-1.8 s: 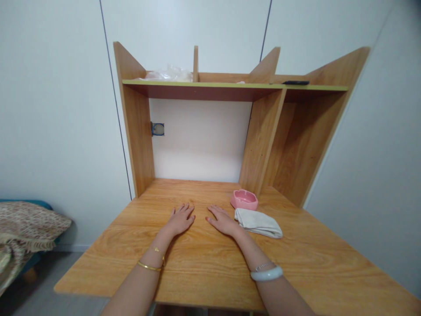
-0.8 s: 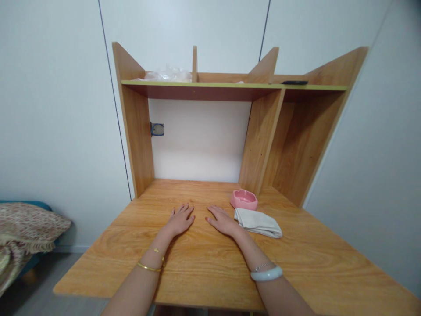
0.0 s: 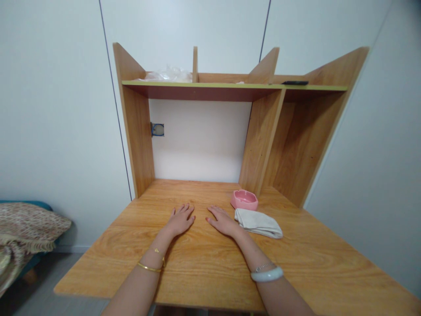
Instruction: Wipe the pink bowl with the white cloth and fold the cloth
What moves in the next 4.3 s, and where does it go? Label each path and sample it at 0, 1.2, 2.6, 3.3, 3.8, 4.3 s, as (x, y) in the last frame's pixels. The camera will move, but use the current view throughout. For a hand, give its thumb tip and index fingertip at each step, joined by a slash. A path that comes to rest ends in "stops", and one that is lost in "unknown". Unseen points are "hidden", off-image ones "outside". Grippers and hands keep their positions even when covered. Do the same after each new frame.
pink bowl: (245, 200) (243, 199) (201, 205) (177, 200) (160, 198) (159, 198)
right hand: (207, 219)/(207, 209) (241, 198)/(257, 191) (201, 220)/(204, 192) (206, 209)/(217, 188) (206, 210)/(215, 188) (206, 211)/(213, 189)

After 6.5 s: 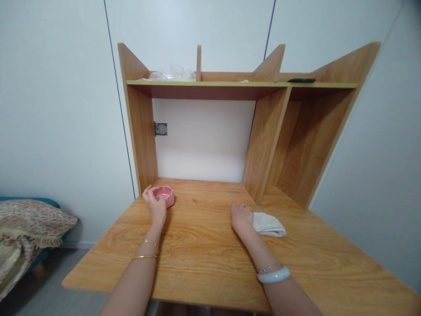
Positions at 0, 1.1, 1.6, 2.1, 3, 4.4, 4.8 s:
white cloth: (263, 223) (199, 216) (176, 216) (154, 216) stops
left hand: (159, 197)/(160, 189) (179, 200)/(183, 200) unknown
right hand: (239, 210)/(234, 208) (214, 213)/(212, 206) unknown

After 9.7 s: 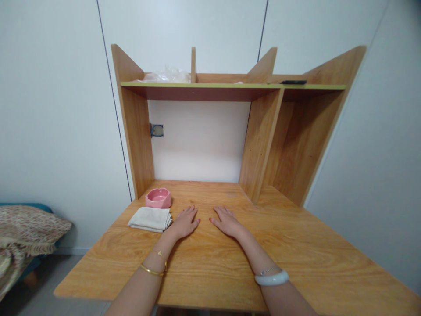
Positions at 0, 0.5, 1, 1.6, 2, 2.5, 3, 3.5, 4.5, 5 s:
pink bowl: (159, 198) (159, 198) (159, 198) (159, 198) (158, 195) (159, 196) (177, 192) (194, 201) stops
left hand: (199, 221)/(197, 210) (199, 220)/(197, 210) (185, 206)/(190, 195) (166, 202)/(167, 197) (167, 201)/(167, 202) (164, 203)/(167, 201) (182, 201)/(185, 198) (198, 210)/(200, 207) (202, 212)/(202, 208) (200, 214)/(201, 212)

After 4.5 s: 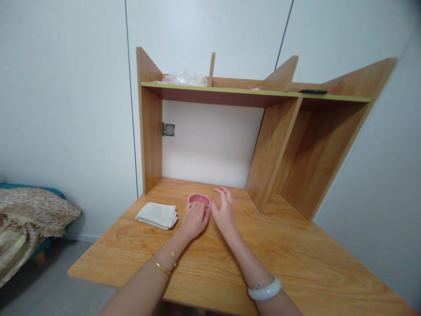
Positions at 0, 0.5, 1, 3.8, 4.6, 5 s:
pink bowl: (199, 203) (200, 204) hidden (207, 205) (205, 209) (206, 212)
white cloth: (157, 215) (155, 216) (183, 183) hidden (219, 212) (218, 215)
right hand: (215, 202)/(213, 190) (168, 230)/(166, 220) (192, 194)/(191, 186) unknown

